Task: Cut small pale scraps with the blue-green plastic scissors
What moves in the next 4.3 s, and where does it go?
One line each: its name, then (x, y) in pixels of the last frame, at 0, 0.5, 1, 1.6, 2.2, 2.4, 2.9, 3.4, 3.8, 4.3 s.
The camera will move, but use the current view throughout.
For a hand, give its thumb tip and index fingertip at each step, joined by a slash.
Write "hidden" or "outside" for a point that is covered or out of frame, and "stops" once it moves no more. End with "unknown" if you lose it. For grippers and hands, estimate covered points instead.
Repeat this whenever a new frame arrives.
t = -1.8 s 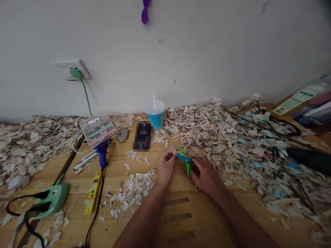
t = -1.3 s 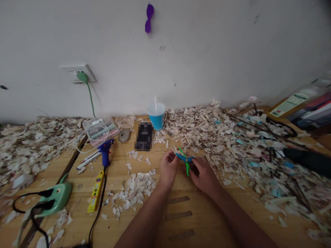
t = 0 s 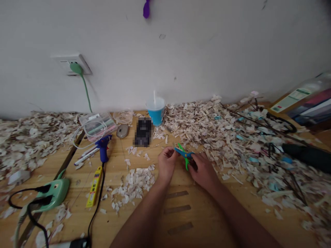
left hand: (179, 150)/(178, 150) (181, 150)/(181, 150) (178, 148)/(177, 148) (180, 151)/(179, 150) (181, 156)/(180, 153) (181, 155)/(180, 155) (182, 152)/(181, 152) (181, 154)/(181, 154) stops
right hand: (190, 164)/(188, 159) (191, 163)/(189, 157) (191, 162)/(188, 158) (191, 163)/(189, 160) (190, 166)/(191, 166) (192, 166)/(192, 166) (193, 163)/(190, 161) stops

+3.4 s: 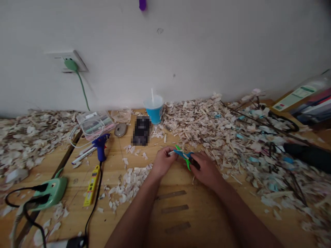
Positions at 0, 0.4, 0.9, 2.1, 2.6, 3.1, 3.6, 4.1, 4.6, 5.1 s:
blue-green plastic scissors: (185, 156) (185, 155) (186, 156) (187, 157) (186, 156) (186, 155) (187, 155) (193, 151) (186, 157) (186, 156)
left hand: (179, 154)/(179, 153) (180, 152)/(178, 151) (178, 154)/(178, 151) (179, 151)/(176, 147) (180, 151)/(178, 149) (183, 153)/(181, 153) (181, 153)/(181, 154) (180, 151)/(179, 152) (178, 155)/(180, 155) (178, 152)/(180, 150)
right hand: (191, 164)/(189, 161) (191, 163)/(189, 160) (191, 164)/(189, 160) (191, 162)/(190, 159) (192, 163)/(190, 159) (192, 163)/(189, 159) (192, 163)/(190, 159) (196, 160)/(195, 156) (190, 166)/(190, 165) (191, 165)/(190, 161)

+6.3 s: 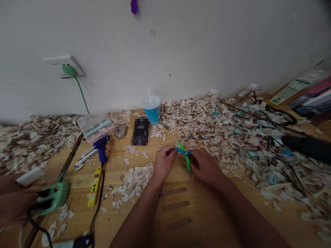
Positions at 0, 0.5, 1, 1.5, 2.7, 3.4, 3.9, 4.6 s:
right hand: (191, 162)/(191, 161) (190, 163)/(192, 164) (192, 160)/(191, 159) (190, 164)/(191, 164) (187, 165)/(190, 166) (188, 164)/(190, 165) (189, 162)/(188, 153) (190, 164)/(190, 163)

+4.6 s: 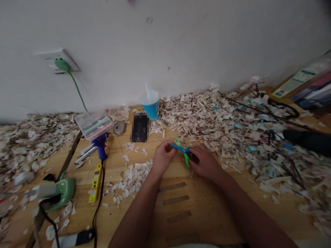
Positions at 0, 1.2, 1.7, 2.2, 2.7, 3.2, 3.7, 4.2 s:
blue-green plastic scissors: (184, 151) (189, 146) (184, 150) (188, 145) (194, 142) (185, 149) (189, 151) (195, 149)
small pale scrap: (173, 145) (175, 142) (174, 142) (177, 142) (176, 146) (174, 147) (177, 149) (186, 147)
left hand: (178, 148)/(177, 145) (177, 143)/(174, 143) (177, 144)/(172, 142) (180, 146)/(176, 138) (182, 148)/(178, 140) (181, 150)/(177, 141) (184, 153)/(179, 139) (188, 150)/(188, 148)
right hand: (189, 159)/(189, 158) (192, 155)/(191, 151) (187, 159)/(186, 152) (189, 153)/(189, 150) (192, 150)/(193, 146) (188, 156)/(187, 147) (192, 153)/(188, 152) (191, 151)/(190, 148)

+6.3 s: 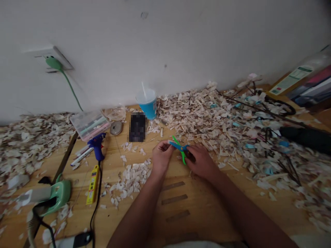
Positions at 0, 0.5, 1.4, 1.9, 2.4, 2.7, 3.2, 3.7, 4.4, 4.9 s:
left hand: (175, 144)/(173, 144) (174, 144)/(171, 143) (175, 145)/(176, 145) (176, 148)/(176, 146) (175, 146)/(175, 146) (174, 147)/(176, 146) (174, 147)/(177, 148) (177, 146)/(177, 147) (175, 149)/(177, 151) (174, 146)/(176, 145)
right hand: (186, 158)/(185, 155) (187, 156)/(186, 156) (188, 156)/(186, 153) (188, 156)/(187, 154) (188, 156)/(186, 154) (188, 157)/(186, 156) (188, 157)/(187, 156) (190, 154)/(188, 148) (187, 158)/(186, 158) (191, 155)/(190, 152)

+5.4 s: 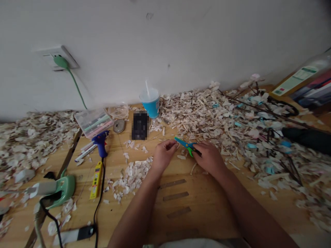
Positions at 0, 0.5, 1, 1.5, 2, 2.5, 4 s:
left hand: (179, 144)/(179, 145) (179, 146)/(179, 145) (179, 146)/(179, 148) (180, 145)/(180, 144) (179, 148)/(180, 146) (178, 148)/(180, 147) (178, 147)/(173, 137)
right hand: (194, 150)/(192, 151) (193, 155)/(190, 150) (193, 154)/(191, 153) (193, 154)/(193, 152) (192, 157)/(192, 155) (192, 157)/(191, 157) (195, 155)/(193, 154)

